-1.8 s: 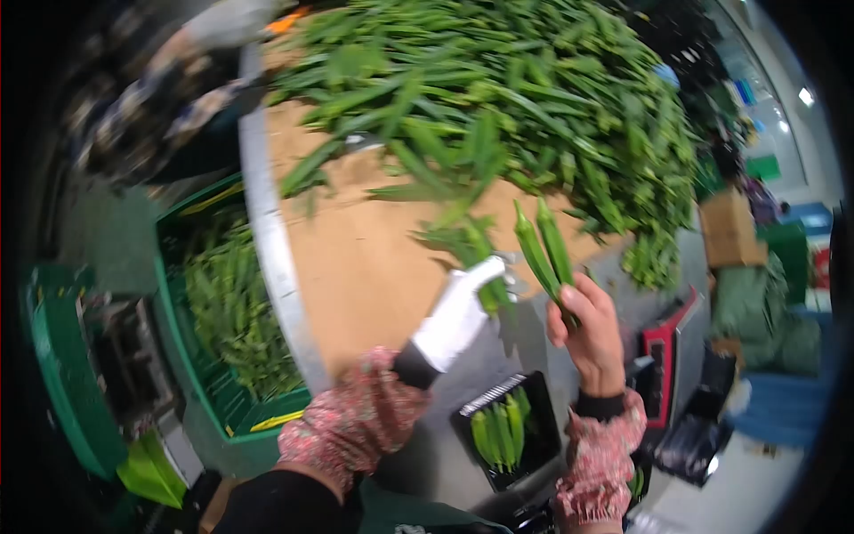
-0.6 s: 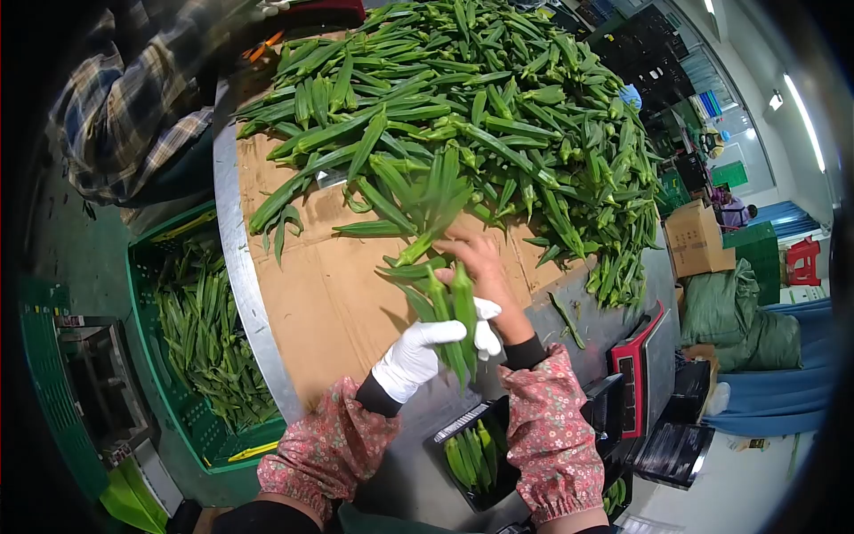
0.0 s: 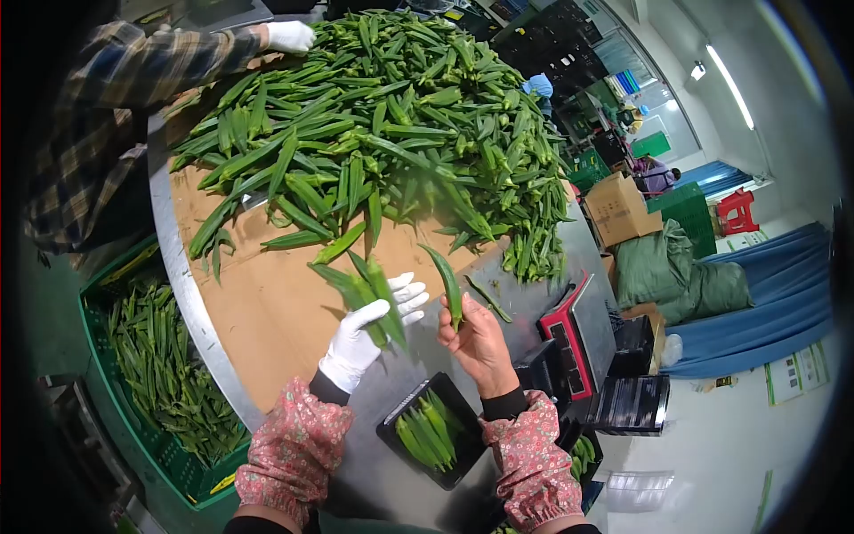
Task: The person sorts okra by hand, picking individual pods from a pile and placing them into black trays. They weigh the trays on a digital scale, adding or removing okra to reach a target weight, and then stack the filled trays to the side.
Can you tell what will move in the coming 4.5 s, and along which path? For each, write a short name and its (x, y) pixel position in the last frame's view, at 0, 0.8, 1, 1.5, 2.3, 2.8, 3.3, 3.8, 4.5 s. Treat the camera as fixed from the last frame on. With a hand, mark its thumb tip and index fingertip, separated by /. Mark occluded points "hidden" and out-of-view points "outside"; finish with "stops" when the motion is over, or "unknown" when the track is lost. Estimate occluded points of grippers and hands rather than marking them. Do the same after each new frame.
bunch of okra pods: (370, 299) (278, 381) (282, 388) (341, 402) (334, 396) (298, 391) (317, 404) (365, 453) (439, 463)
curved dark okra pod: (447, 282) (293, 370) (298, 377) (360, 399) hidden hidden hidden hidden hidden
light green okra pod: (340, 243) (327, 256) (340, 269) (446, 323) (351, 390) (314, 386) (337, 399) (388, 456) hidden
pair of dark okra pods: hidden hidden (361, 280) (361, 280) (361, 280) (359, 278) (396, 335) (423, 423) hidden
left hand: (385, 300)/(408, 278) (286, 382)/(304, 349) (289, 388)/(310, 357) (348, 405)/(371, 378) (327, 391)/(356, 358) (294, 389)/(322, 360) (324, 405)/(340, 372) (375, 453)/(384, 426) (450, 472)/(460, 457)
right hand: (471, 293)/(445, 300) (341, 263)/(336, 239) (360, 279)/(358, 260) (466, 310)/(445, 299) (388, 348)/(390, 337) (373, 288)/(377, 274) (399, 355)/(388, 350) (442, 455)/(445, 443) (469, 460)/(465, 445)

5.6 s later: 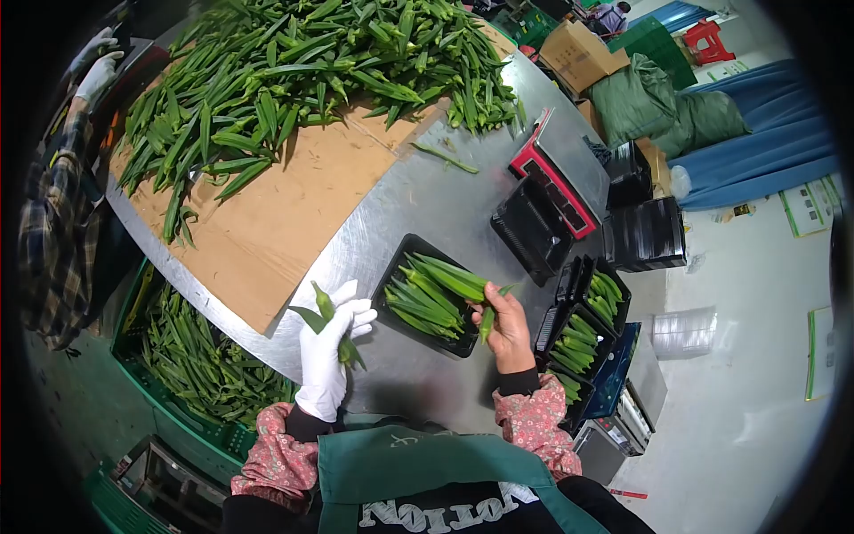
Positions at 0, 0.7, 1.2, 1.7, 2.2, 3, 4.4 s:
black tray of okra: (430, 296) (430, 296) (433, 296) (489, 265) (598, 167) (615, 162) (587, 384)
bunch of okra pods: (331, 328) (383, 357) (343, 359) (353, 360) (425, 347) (437, 362) (428, 384)
left hand: (347, 310)/(349, 289) (399, 364)/(403, 342) (354, 352)/(364, 329) (364, 359)/(373, 334) (444, 347)/(446, 327) (455, 362)/(461, 352) (442, 384)/(448, 374)
right hand: (489, 284)/(486, 284) (402, 348)/(405, 325) (479, 315)/(489, 311) (522, 304)/(521, 300) (603, 192)/(596, 193) (464, 343)/(455, 331) (616, 408)/(611, 400)

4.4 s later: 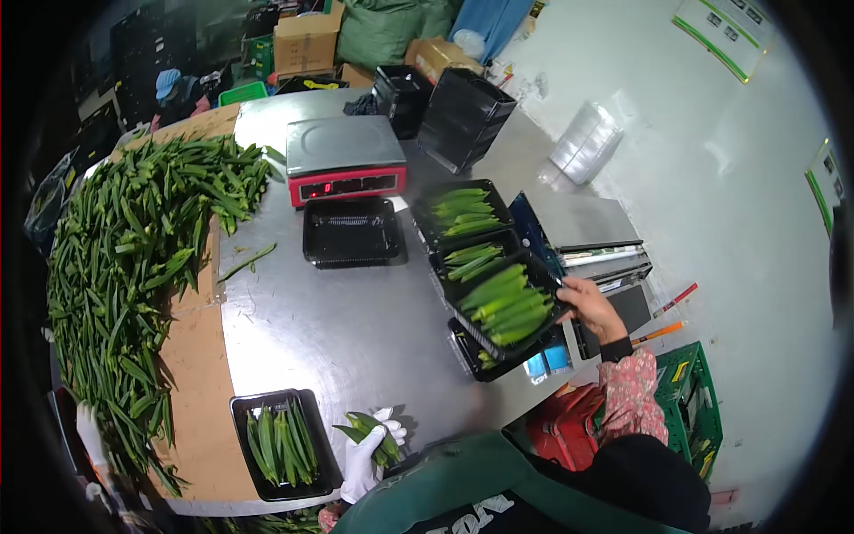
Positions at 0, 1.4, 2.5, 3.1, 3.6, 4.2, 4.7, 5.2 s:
black tray of okra: (506, 306) (492, 338) stops
black tray of okra: (282, 445) (278, 445) (352, 182) (341, 140) stops
bunch of okra pods: (374, 437) (328, 480) (293, 465) (309, 418) (305, 411) (310, 393) stops
okra pod: hidden hidden hidden hidden hidden hidden (352, 113) (303, 376)
left hand: (381, 429)/(384, 414) (332, 474)/(334, 450) (284, 456)/(291, 446) (307, 408)/(310, 394) (306, 401)/(315, 392) (310, 382)/(319, 374) (310, 385)/(318, 376) (304, 389)/(306, 375)
right hand: (559, 293)/(548, 289) (302, 412)/(293, 400) (406, 190)/(413, 195) (412, 154)/(410, 153) (384, 138)/(391, 140) (368, 129)/(372, 132) (361, 123)/(371, 128) (322, 382)/(318, 366)

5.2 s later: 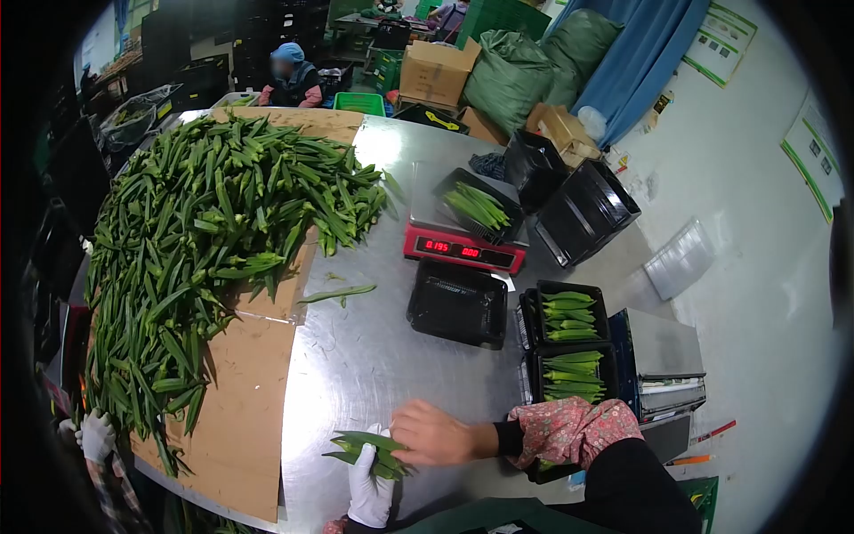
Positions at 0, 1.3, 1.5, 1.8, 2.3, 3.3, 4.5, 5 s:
black tray of okra: (478, 206) (580, 428) (588, 502) (554, 502) stops
black plastic tray: (458, 303) (458, 303) (458, 303) (458, 303) (458, 303) (456, 293) (374, 403) (374, 403)
bunch of okra pods: (372, 453) (388, 500) (410, 512) (418, 523) (402, 525) (391, 488) (379, 454) (364, 395)
left hand: (367, 448)/(371, 432) (382, 490)/(391, 475) (407, 503)/(415, 486) (418, 515)/(427, 498) (404, 521)/(415, 497) (396, 482)/(406, 464) (375, 453)/(379, 420) (381, 403)/(377, 398)
right hand: (397, 456)/(399, 440) (627, 420)/(624, 409) (629, 496)/(627, 487) (592, 505)/(592, 499) (608, 486)/(607, 485) (463, 310)/(464, 305) unknown

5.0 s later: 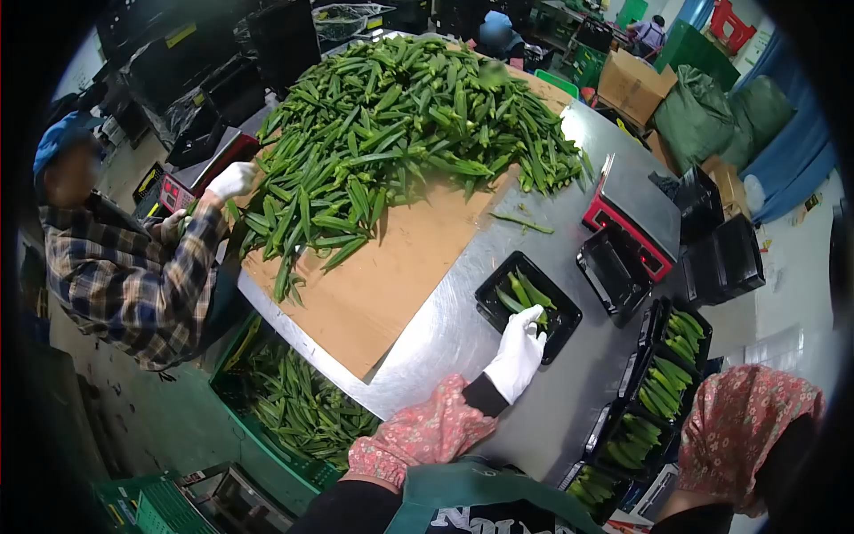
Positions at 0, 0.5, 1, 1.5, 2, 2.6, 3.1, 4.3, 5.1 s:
bunch of okra pods: hidden hidden hidden (438, 111) (454, 164) (437, 238) (437, 240) (445, 243) (436, 241)
long okra pod: hidden hidden hidden hidden hidden hidden (460, 175) (472, 221) (440, 237)
left hand: (535, 311)/(531, 308) (486, 300)/(489, 274) (519, 295)/(526, 278) (461, 236)/(474, 231) (440, 227)/(451, 217) (436, 230)/(446, 221) (440, 231)/(448, 229) (448, 232)/(459, 225) (429, 233)/(441, 221)

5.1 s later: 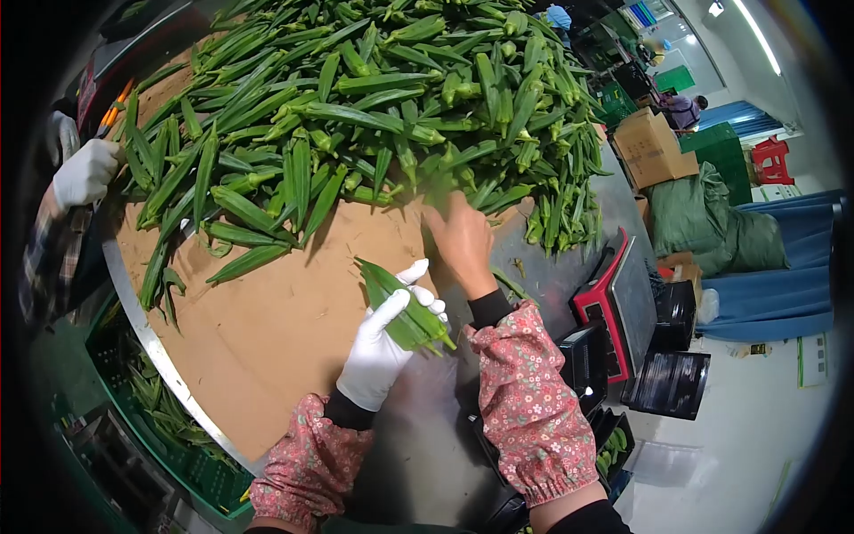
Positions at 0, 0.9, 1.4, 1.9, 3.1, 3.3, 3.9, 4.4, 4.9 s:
bunch of okra pods: (403, 306) (436, 316) (434, 316) (442, 326) (427, 314) (428, 314) (463, 352) (498, 461) (523, 429)
okra pod: (438, 195) (450, 326) hidden hidden hidden hidden hidden hidden hidden
okra pod: hidden hidden (465, 191) (458, 309) (441, 308) (442, 308) hidden hidden hidden
long okra pod: hidden hidden hidden hidden hidden (506, 211) (495, 347) hidden hidden
left hand: (397, 293)/(420, 270) (438, 311)/(453, 287) (421, 304)/(445, 283) (433, 310)/(456, 290) (411, 299)/(439, 281) (414, 300)/(439, 281) (443, 332)/(471, 315) (503, 461)/(516, 448) (517, 450)/(522, 442)
right hand: (421, 211)/(446, 207) (467, 349)/(473, 330) (469, 209)/(483, 222) (491, 343)/(487, 341) (505, 226)/(499, 209) (522, 219)/(516, 197) (522, 369)/(525, 354) (509, 483)/(525, 451) (546, 440)/(548, 424)

